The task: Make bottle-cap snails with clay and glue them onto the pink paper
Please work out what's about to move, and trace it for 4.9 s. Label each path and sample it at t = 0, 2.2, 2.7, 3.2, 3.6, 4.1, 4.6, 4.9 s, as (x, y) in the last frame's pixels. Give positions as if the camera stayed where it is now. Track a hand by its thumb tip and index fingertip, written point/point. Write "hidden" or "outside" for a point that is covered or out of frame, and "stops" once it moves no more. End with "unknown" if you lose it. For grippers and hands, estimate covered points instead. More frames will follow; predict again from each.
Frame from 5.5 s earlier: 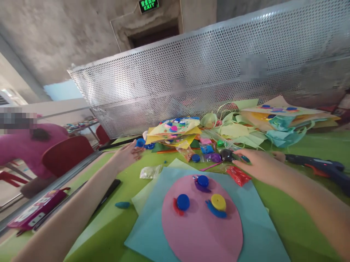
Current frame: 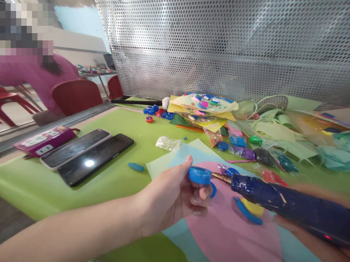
blue bottle cap: (200, 175) (212, 175) (216, 180) (220, 183) (234, 179) (219, 193) (248, 190) (250, 192)
thick teal clay roll: (136, 167) (136, 167) (136, 167) (136, 167) (136, 167) (132, 164) (221, 187) (225, 189)
left hand: (191, 158)/(199, 187) (215, 168)/(214, 174) (221, 174)/(223, 178) (226, 189)/(224, 185) (181, 186)/(189, 177) (138, 170)/(142, 157) (227, 179)/(231, 166) (226, 184)/(234, 167)

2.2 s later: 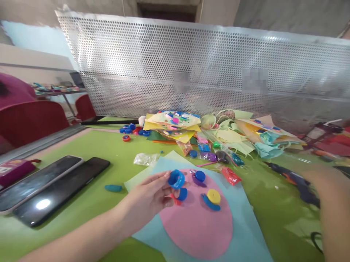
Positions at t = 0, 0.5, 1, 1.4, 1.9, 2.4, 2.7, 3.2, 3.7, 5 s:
blue bottle cap: (176, 179) (180, 183) (181, 184) (192, 179) (183, 193) (200, 184) (200, 186) (199, 192) (202, 192) (202, 205)
thick teal clay roll: (113, 188) (113, 188) (113, 188) (113, 188) (109, 186) (181, 186) (183, 187) (186, 191) (189, 192) (189, 204)
left hand: (176, 174)/(179, 179) (179, 177)/(184, 180) (181, 186)/(184, 184) (154, 194)/(162, 186) (115, 191)/(119, 178) (183, 179)/(188, 170) (184, 183)/(189, 170) (186, 192)/(196, 172) (183, 204)/(195, 171) (197, 244)/(198, 172)

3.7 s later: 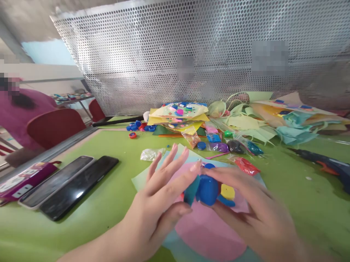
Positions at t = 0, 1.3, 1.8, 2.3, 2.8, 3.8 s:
blue bottle cap: (208, 190) (207, 207) (205, 199) (204, 200) (199, 201) (195, 206)
thick teal clay roll: (191, 191) (191, 206) (188, 200) (188, 201) (185, 204) (184, 211)
left hand: (185, 205)/(197, 167) (203, 254)/(200, 168) (187, 226)/(191, 172) (188, 218)/(193, 182) (182, 196)/(180, 192) (176, 187)/(180, 198)
right hand: (211, 191)/(205, 176) (207, 211)/(206, 193) (214, 198)/(204, 188) (213, 199)/(203, 185) (207, 200)/(197, 187) (205, 203)/(191, 191)

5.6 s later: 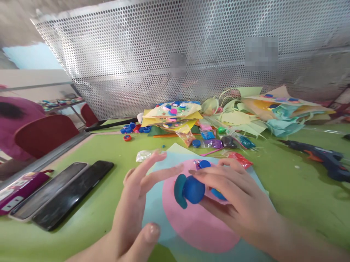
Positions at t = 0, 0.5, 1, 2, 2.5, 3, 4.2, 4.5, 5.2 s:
blue bottle cap: (194, 189) (200, 207) (201, 210) (200, 189) (182, 200) (148, 185) (143, 208) stops
thick teal clay roll: (179, 191) (181, 202) (181, 205) (196, 187) (201, 182) (162, 173) (153, 189) stops
tiny teal clay piece: (164, 146) (164, 146) (164, 146) (164, 146) (164, 146) (164, 146) hidden hidden (194, 184)
small clear bag of white clay: (144, 156) (144, 156) (144, 156) (144, 156) (144, 156) (144, 156) (144, 156) (132, 160) (134, 158)
left hand: (158, 228)/(154, 159) (190, 243)/(168, 156) (192, 248)/(171, 163) (173, 188)/(174, 154) (184, 195)/(179, 151) (152, 183)/(150, 160) unknown
right hand: (199, 190)/(195, 180) (199, 212)/(201, 193) (200, 224)/(205, 200) (194, 204)/(184, 183) (194, 205)/(189, 211) (197, 184)/(187, 175) (202, 166)/(195, 164) (203, 165)/(196, 164) (192, 184)/(191, 187)

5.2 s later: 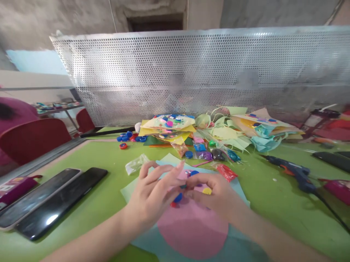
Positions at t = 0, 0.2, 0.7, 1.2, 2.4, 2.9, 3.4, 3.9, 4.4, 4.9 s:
tiny teal clay piece: (183, 187) (180, 182) (171, 170) (169, 176) (167, 176) (168, 173) (174, 181) hidden hidden hidden
left hand: (178, 186)/(188, 168) (173, 195)/(188, 183) (171, 169)/(161, 138) (171, 177)/(171, 156) (168, 177)/(173, 163) (169, 173)/(175, 161) (176, 182)/(182, 164) (196, 221)/(197, 168) (207, 236)/(207, 182) (201, 226)/(205, 177)
right hand: (183, 191)/(182, 194) (184, 189)/(182, 196) (202, 162)/(198, 162) (194, 171)/(199, 175) (198, 171)/(192, 170) (199, 171)/(192, 166) (187, 185)/(186, 167) (180, 199)/(181, 177) (182, 199)/(176, 175) (183, 193)/(180, 178)

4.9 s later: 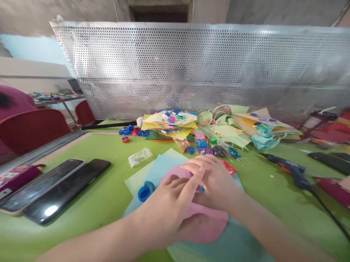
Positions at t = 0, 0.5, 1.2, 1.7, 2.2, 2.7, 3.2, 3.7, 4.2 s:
blue bottle cap: (144, 194) (144, 194) (144, 194) (143, 196) (192, 184) (194, 190) (196, 195) (190, 195) (187, 195)
thick teal clay roll: (150, 186) (150, 186) (150, 186) (164, 184) (181, 180) (183, 186) (185, 192) (181, 200) (179, 199)
tiny teal clay piece: hidden hidden (157, 156) hidden hidden (173, 171) (173, 173) (171, 176) (171, 175)
left hand: (203, 214)/(210, 169) (198, 203)/(202, 157) (164, 159)/(151, 128) (155, 152)/(146, 126) (160, 159)/(157, 133) (168, 168)/(164, 141) (169, 169)/(168, 141) (169, 184)/(170, 142) (169, 182)/(171, 147)
right hand: (186, 185)/(183, 171) (184, 185)/(186, 166) (178, 193)/(177, 177) (145, 204)/(148, 202) (188, 172)/(188, 190) unknown

